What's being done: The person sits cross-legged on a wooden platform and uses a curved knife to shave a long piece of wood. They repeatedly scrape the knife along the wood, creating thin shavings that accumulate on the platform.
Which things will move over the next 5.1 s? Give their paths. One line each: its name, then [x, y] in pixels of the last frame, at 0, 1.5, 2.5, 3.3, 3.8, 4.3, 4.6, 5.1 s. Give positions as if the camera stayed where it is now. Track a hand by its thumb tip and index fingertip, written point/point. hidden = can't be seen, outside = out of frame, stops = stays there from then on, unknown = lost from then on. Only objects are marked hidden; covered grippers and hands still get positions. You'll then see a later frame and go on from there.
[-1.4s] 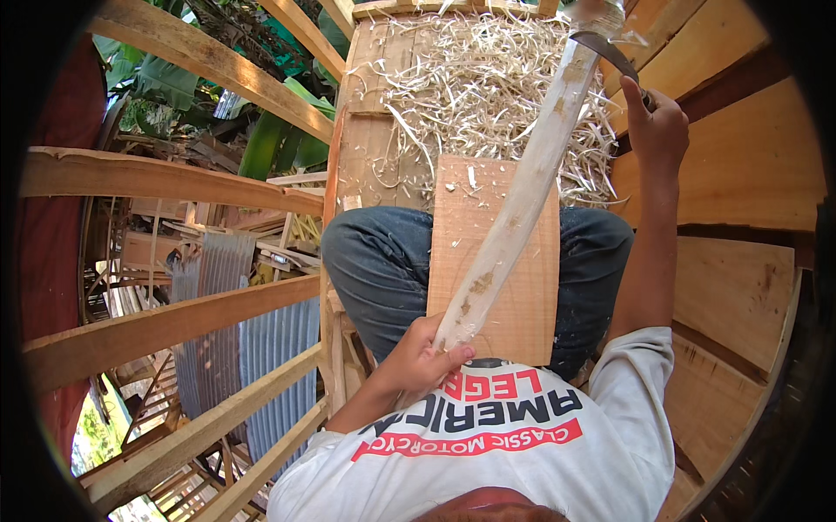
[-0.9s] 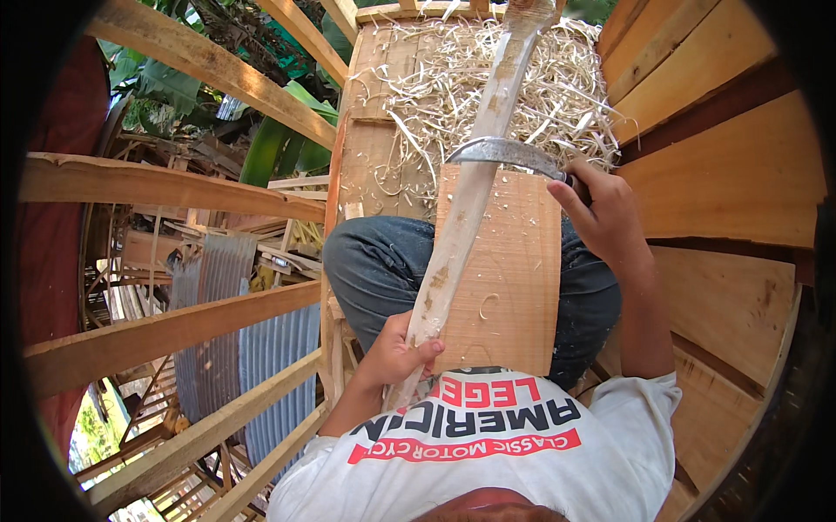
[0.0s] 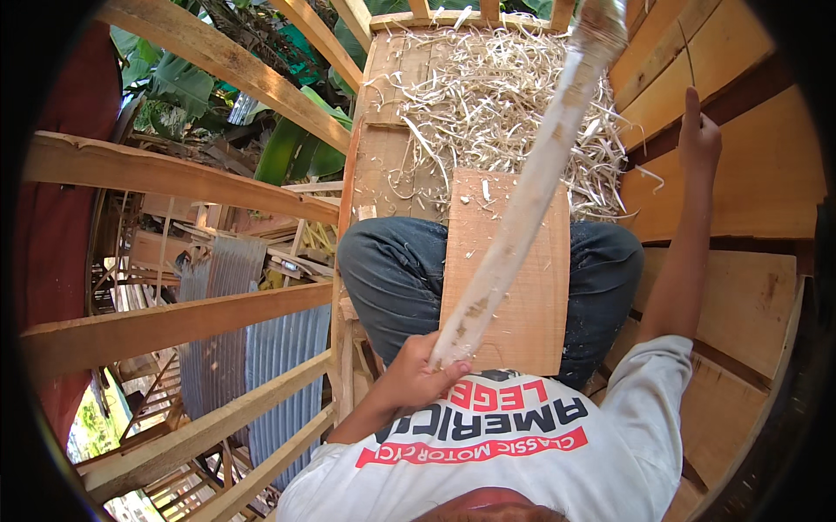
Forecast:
long pale wooden stick: [536, 185] [495, 179] [574, 207] [487, 203] [520, 215] [513, 249] [509, 251] [504, 257]
curved knife: [691, 70] [541, 231] [632, 153] [485, 294] [492, 302] [496, 310] [521, 277] [548, 231]
left hand: [468, 365]/[465, 349] [441, 335]/[443, 324] [478, 366]/[474, 354] [427, 352]/[424, 341] [438, 363]/[431, 357] [443, 368]/[429, 365] stops
right hand: [686, 88]/[690, 138] [542, 246]/[538, 276] [623, 176]/[624, 219] [489, 309]/[514, 310] [494, 314]/[525, 316] [497, 320]/[529, 324] [519, 289]/[552, 299] [548, 241]/[577, 260]

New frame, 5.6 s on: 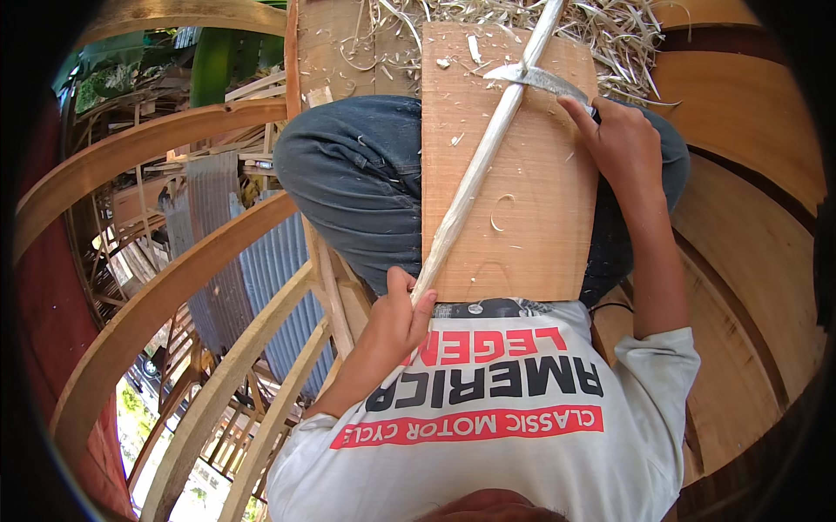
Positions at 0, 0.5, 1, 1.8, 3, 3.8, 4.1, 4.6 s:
long pale wooden stick: [494, 133] [495, 130] [493, 126] [511, 127] [506, 124] [465, 103] [480, 96] [480, 96]
curved knife: [562, 87] [587, 38] [583, 34] [595, 19] [581, 32] [567, 31] [578, 26] [572, 26]
left hand: [431, 293]/[410, 290] [432, 290]/[412, 289] [428, 293]/[410, 288] [434, 299]/[416, 297] [425, 294]/[412, 291] [389, 257]/[352, 237] [455, 460]/[446, 291] outside
right hand: [563, 102]/[601, 122] [585, 49]/[623, 71] [579, 49]/[614, 71] [593, 33]/[624, 47] [594, 39]/[615, 40] [584, 46]/[604, 60] stops

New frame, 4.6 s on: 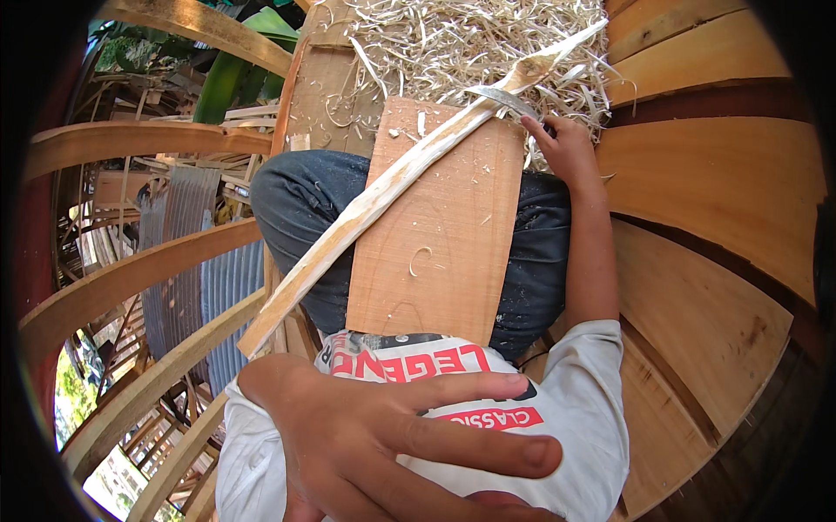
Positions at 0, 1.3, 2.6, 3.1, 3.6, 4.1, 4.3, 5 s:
long pale wooden stick: [418, 159] [418, 159] [460, 181] [452, 195] [452, 201] [442, 206] [441, 205] [435, 205]
curved knife: [520, 107] [526, 109] [527, 155] [554, 119] [545, 161] [448, 254] [453, 247] [492, 179]
left hand: outside [330, 310]/[312, 306] [351, 343]/[336, 332] [344, 351]/[335, 332] [330, 344]/[317, 333] [338, 343]/[329, 338] [341, 340]/[333, 336] [346, 339]/[339, 336]
right hand: [526, 121]/[543, 133] [526, 126]/[546, 143] [521, 167]/[555, 198] [554, 136]/[589, 170] [529, 179]/[554, 205] [443, 267]/[484, 276] [443, 259]/[488, 270] [483, 190]/[530, 209]

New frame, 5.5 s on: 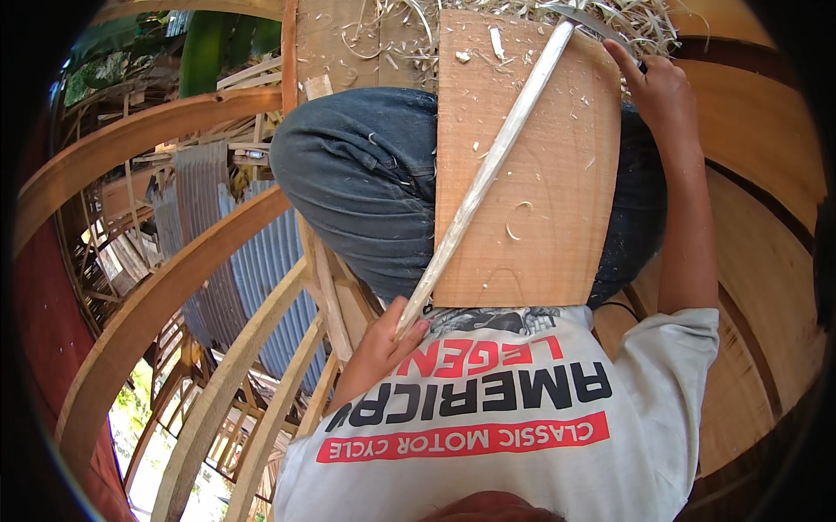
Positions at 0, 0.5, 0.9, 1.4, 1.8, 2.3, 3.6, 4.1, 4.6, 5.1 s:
long pale wooden stick: [502, 146] [493, 142] [491, 145] [493, 145] [490, 137] [503, 119] [513, 108] [492, 109] [497, 96] [518, 100]
curved knife: [606, 33] [530, 164] [543, 132] [584, 14] outside [607, 17] [625, 44] [600, 53] [630, 36] [614, 42]
left hand: [426, 323]/[416, 318] [424, 322]/[425, 315] [433, 313]/[431, 311] [434, 317]/[436, 294] [433, 310]/[436, 286] [421, 312]/[423, 316] [397, 314]/[397, 319] [395, 314]/[394, 321] [394, 316]/[391, 322] [401, 315]/[396, 323]
right hand: [602, 48]/[642, 82] [528, 181]/[575, 185] [539, 146]/[590, 152] [579, 28]/[625, 53] outside/[630, 16] [608, 36]/[615, 51] [636, 92]/[620, 93] [625, 86]/[608, 87] [644, 74]/[619, 69] [629, 82]/[612, 94]

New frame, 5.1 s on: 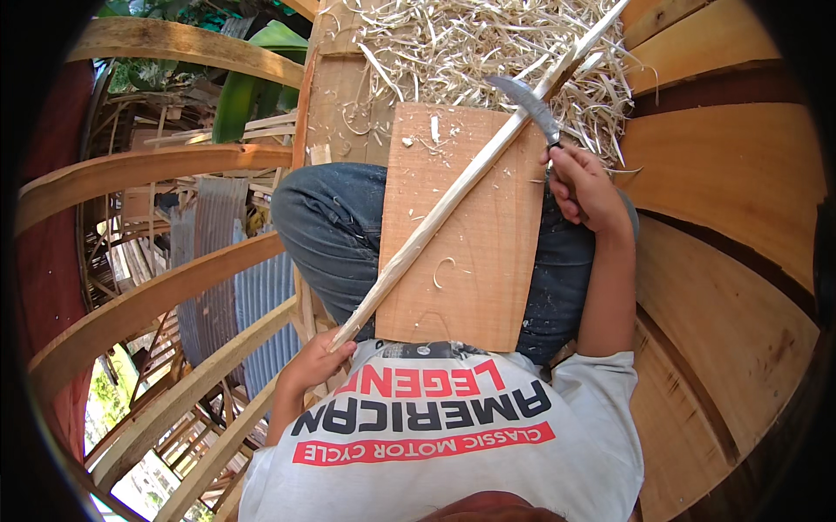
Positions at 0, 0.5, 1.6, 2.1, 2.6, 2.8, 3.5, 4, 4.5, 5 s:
long pale wooden stick: [473, 174] [461, 172] [459, 173] [467, 180] [469, 184] [463, 186] [465, 188] [477, 191] [466, 198] [461, 196]
curved knife: [541, 115] [537, 111] [568, 95] [583, 97] [552, 107] [553, 107] [600, 97] [565, 157] [493, 216] [511, 172]
left hand: [356, 344]/[353, 352] [355, 342]/[353, 350] [355, 334]/[356, 340] [357, 335]/[354, 345] [356, 339]/[355, 345] [356, 339]/[354, 347] [361, 338]/[350, 339] [370, 341]/[356, 335] [365, 335]/[376, 335] [367, 337]/[384, 335]
right hand: [554, 149]/[541, 162] [559, 140]/[544, 147] [570, 129]/[556, 132] [575, 128]/[573, 127] [568, 136]/[554, 142] [583, 129]/[568, 131] [590, 130]/[594, 127] [563, 187]/[561, 198] [496, 233]/[530, 248] [514, 187]/[547, 202]

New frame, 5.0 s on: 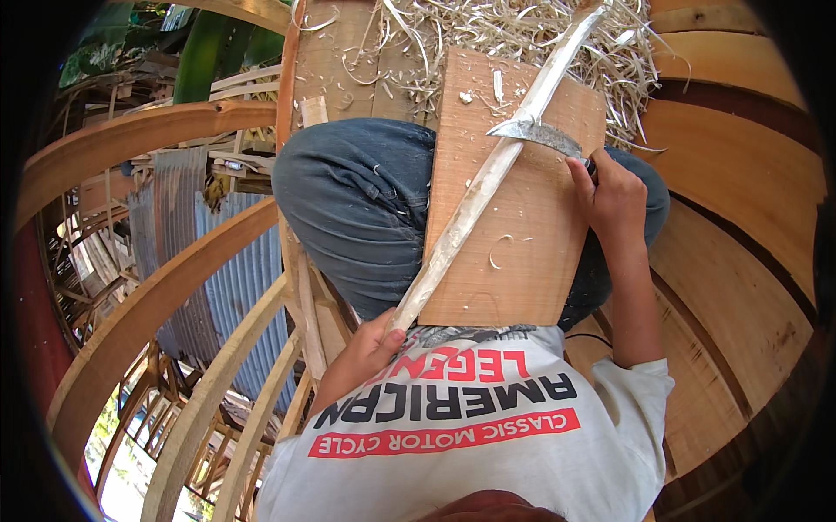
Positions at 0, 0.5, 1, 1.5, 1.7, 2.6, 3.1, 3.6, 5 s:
long pale wooden stick: [499, 162] [494, 154] [489, 147] [484, 147] [481, 149] [484, 147] [476, 147] [478, 123] [484, 88]
curved knife: [562, 142] [574, 93] [585, 44] [643, 45] [578, 85] [559, 80] [562, 85] [617, 25] [578, 39]
left hand: [404, 328]/[412, 318] [402, 328]/[415, 309] [401, 323]/[413, 316] [395, 325]/[407, 323] [394, 322]/[404, 309] [389, 320]/[397, 306] [386, 302]/[389, 311] [394, 301]/[380, 309] [377, 299]/[369, 305]
right hand: [567, 160]/[596, 177] [581, 112]/[608, 130] [595, 59]/[624, 84] [650, 70]/[656, 95] [591, 102]/[610, 120] [584, 86]/[602, 90] [595, 75]/[610, 79] [608, 55]/[616, 67] [602, 86]/[591, 69]

